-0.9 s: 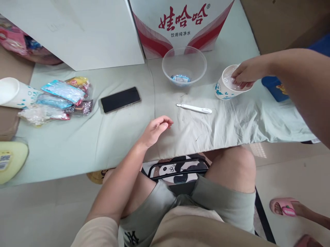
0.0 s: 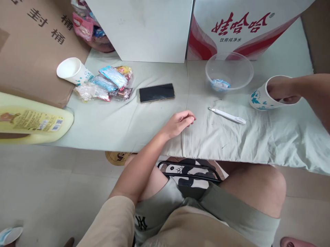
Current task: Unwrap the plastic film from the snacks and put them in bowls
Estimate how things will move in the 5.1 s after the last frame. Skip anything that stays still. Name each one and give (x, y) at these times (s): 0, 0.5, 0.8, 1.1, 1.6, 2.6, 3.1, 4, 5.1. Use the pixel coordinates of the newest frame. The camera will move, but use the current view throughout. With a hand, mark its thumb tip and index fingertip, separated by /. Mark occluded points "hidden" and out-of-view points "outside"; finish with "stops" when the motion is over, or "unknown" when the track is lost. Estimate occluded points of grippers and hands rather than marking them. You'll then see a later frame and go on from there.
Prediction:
white utility knife: (227, 116) (227, 116) (227, 116) (225, 115) (224, 113) (207, 118) (225, 114) (228, 115) (228, 115)
dark brown snack packets: (122, 93) (122, 93) (119, 90) (162, 104) (200, 127) (196, 110) (195, 117) (197, 119) (197, 122)
clear plastic film: (122, 93) (122, 93) (119, 90) (162, 104) (200, 127) (198, 111) (197, 118) (196, 119) (194, 130)
left hand: (195, 118)/(194, 123) (139, 98)/(136, 98) (136, 103)/(129, 93) (163, 105)/(154, 94) (203, 129)/(199, 109) (199, 116)/(191, 98) (196, 115)/(191, 105) (176, 111)/(175, 105) (183, 126)/(183, 114)
right hand: (255, 81)/(266, 88) (261, 106)/(257, 109) (232, 117)/(230, 118) (226, 118)/(226, 117) (213, 122)/(212, 122) (208, 123)/(204, 120) (226, 118)/(223, 114) (225, 122)/(222, 120) (216, 129)/(210, 124)

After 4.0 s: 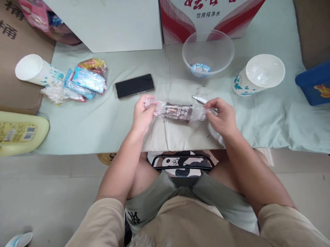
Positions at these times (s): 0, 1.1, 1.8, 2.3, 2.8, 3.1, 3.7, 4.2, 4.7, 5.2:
dark brown snack packets: (178, 112) (178, 114) (190, 114) (218, 40) (201, 59) (204, 56) stops
clear plastic film: (177, 111) (177, 123) (178, 124) (182, 123) (182, 123) (180, 123) (186, 117) (179, 119) (188, 111) (186, 98)
left hand: (156, 105)/(155, 99) (164, 121)/(163, 108) (169, 105)/(173, 107) (165, 108)/(168, 111) (166, 107)/(168, 112) (166, 108)/(169, 111) (164, 114)/(164, 104) (154, 93)/(152, 100) (156, 100)/(153, 98) (152, 94)/(143, 84)
right hand: (207, 112)/(204, 110) (199, 120)/(193, 115) (189, 121)/(185, 110) (211, 51)/(219, 29) (201, 36)/(208, 51) (209, 88)/(206, 86) (218, 97)/(217, 91) (205, 105)/(210, 109) (227, 90)/(228, 96) (220, 97)/(233, 81)

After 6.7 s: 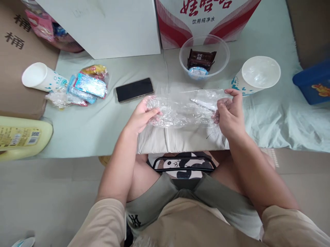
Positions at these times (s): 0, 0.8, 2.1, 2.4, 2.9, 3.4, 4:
clear plastic film: (183, 110) (171, 105) (168, 107) (173, 114) (177, 128) (183, 121) (180, 104)
left hand: (162, 107)/(156, 100) (150, 104)/(146, 102) (142, 103)/(138, 102) (149, 106)/(146, 104) (171, 120)/(167, 117) (151, 89)/(171, 101) (174, 112)/(176, 107)
right hand: (217, 102)/(223, 92) (201, 115)/(197, 107) (205, 116)/(204, 119) (228, 106)/(213, 113) (184, 130)/(180, 118) (188, 122)/(196, 124) (189, 115)/(187, 112)

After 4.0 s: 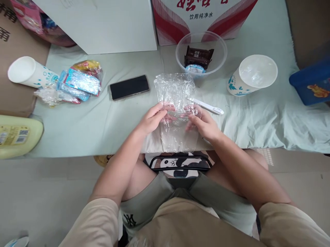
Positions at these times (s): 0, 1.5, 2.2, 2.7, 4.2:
clear plastic film: (175, 103) (176, 117) (174, 120) (183, 114) (191, 108)
left hand: (169, 111)/(172, 106) (163, 108)/(163, 110) (161, 111)/(158, 96) (173, 114)/(168, 109) (178, 115)/(174, 104)
right hand: (185, 115)/(183, 111) (192, 122)/(184, 125) (187, 116)/(189, 98) (197, 108)/(198, 97) (194, 112)/(199, 115)

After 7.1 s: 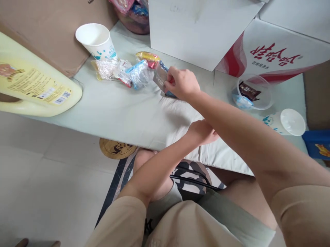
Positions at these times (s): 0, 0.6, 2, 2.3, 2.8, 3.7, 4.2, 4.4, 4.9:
white utility knife: (243, 132) (243, 132) (232, 133) (236, 133) (249, 129) (262, 133) stops
blue and red snack packets: (164, 78) (247, 132) (225, 124) (221, 122) (216, 121) (227, 136) (226, 135) (227, 134) (226, 125)
clear plastic film: (164, 78) (253, 133) (241, 125) (238, 124) (234, 123) (243, 130) (245, 129) (246, 127) (251, 127)
left hand: (218, 132)/(215, 134) (223, 141)/(226, 131) (211, 130)/(215, 111) (210, 128)/(212, 110) (207, 125)/(211, 115) (217, 123)/(215, 115) (212, 118)/(212, 113) (212, 118)/(212, 114) (198, 114)/(202, 107)
right hand: (168, 86)/(168, 83) (241, 134)/(244, 136) (233, 135)/(224, 129) (236, 134)/(228, 130) (247, 133)/(247, 127) (226, 139)/(217, 132) (227, 136)/(220, 131) (228, 135)/(222, 134) (257, 135)/(251, 133)

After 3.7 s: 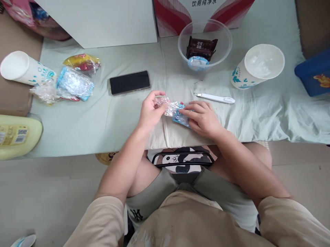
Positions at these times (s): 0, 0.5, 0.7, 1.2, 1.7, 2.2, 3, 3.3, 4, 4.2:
blue and red snack packets: (181, 115) (181, 114) (181, 113) (178, 103) (177, 103) (174, 109) (174, 111) (175, 110) (217, 85) (228, 66)
clear plastic film: (171, 109) (170, 107) (169, 107) (178, 103) (174, 103) (172, 115) (164, 121) (164, 119) (173, 120) (175, 121)
left hand: (169, 105)/(166, 96) (163, 102)/(161, 96) (163, 101)/(161, 97) (148, 103)/(147, 94) (154, 102)/(155, 102) (157, 124)/(159, 123) (157, 92)/(157, 95) (154, 90)/(152, 93) (143, 91)/(141, 94) (146, 93)/(144, 95)
right hand: (188, 118)/(177, 113) (187, 114)/(180, 111) (185, 113)/(182, 114) (219, 100)/(213, 100) (197, 101)/(194, 98) (199, 123)/(194, 124) (181, 119)/(171, 108) (183, 117)/(174, 105) (219, 90)/(207, 90) (218, 72)/(218, 70)

